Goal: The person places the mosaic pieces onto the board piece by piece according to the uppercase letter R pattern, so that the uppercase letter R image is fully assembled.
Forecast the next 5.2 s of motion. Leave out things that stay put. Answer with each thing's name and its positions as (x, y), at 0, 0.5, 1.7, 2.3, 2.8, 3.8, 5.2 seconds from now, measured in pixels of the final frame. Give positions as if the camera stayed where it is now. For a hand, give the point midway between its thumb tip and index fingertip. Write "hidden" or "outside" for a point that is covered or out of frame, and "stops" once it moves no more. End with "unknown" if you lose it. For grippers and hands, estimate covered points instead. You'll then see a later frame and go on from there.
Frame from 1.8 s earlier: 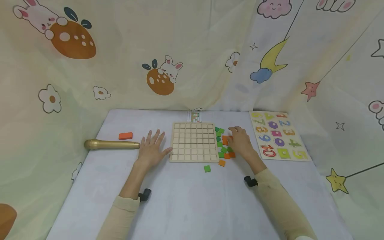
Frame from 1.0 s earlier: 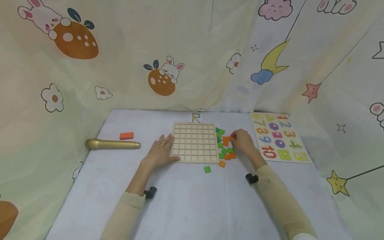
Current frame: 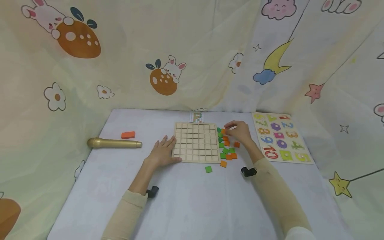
orange square tile: (224, 131) (215, 129) (193, 128) (190, 130) stops
right hand: (227, 129) (217, 127) (196, 124) (192, 126) (196, 125) (220, 125) (222, 124)

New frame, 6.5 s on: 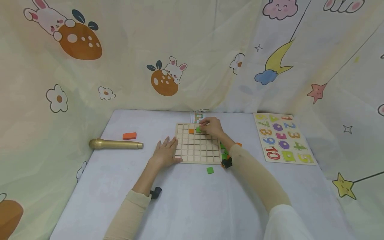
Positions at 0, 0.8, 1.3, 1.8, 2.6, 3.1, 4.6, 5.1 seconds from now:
orange square tile: (227, 139) (227, 139) (227, 139) (227, 139) (228, 139) (227, 140) (217, 134) (208, 131)
right hand: (201, 126) (200, 128) (209, 123) (221, 127) (231, 139) (230, 138) (220, 130) (210, 127)

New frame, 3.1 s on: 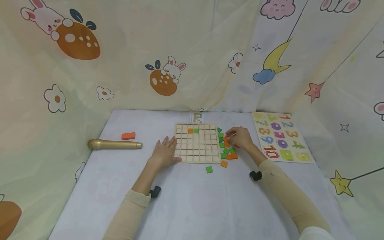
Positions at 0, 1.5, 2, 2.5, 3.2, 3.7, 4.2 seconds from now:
orange square tile: (226, 139) (216, 133) (207, 130) (202, 131) stops
right hand: (229, 137) (219, 129) (209, 126) (204, 126) (205, 128) (215, 127) (222, 132)

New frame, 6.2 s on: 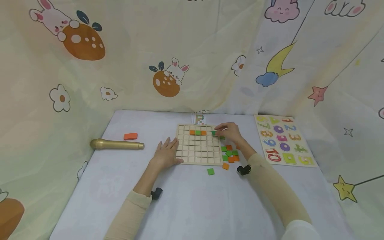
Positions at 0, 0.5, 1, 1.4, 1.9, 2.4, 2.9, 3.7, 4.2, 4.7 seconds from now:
light green square tile: (223, 137) (223, 137) (223, 137) (223, 137) (223, 137) (223, 137) (223, 137) (220, 134) (208, 133) (201, 133)
right hand: (217, 131) (213, 131) (211, 131) (212, 132) (213, 131) (224, 131) (227, 136) (223, 131) (212, 129) (204, 130)

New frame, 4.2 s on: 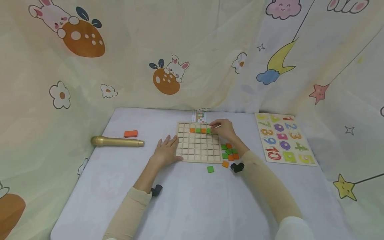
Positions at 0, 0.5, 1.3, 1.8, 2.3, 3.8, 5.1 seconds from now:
light green square tile: (208, 131) (201, 131) (192, 134) stops
orange square tile: (229, 145) (229, 145) (229, 145) (229, 145) hidden (230, 146) (205, 138)
right hand: (212, 127) (204, 128) (194, 132) (195, 133) (206, 130) (231, 143) (206, 135)

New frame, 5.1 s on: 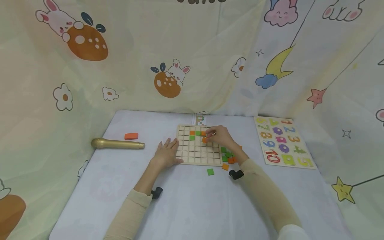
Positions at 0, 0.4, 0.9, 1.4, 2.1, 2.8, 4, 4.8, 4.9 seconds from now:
orange square tile: (205, 140) (197, 140) (192, 143) stops
right hand: (206, 137) (198, 138) (193, 139) (194, 140) (212, 134) (231, 135) (235, 153) stops

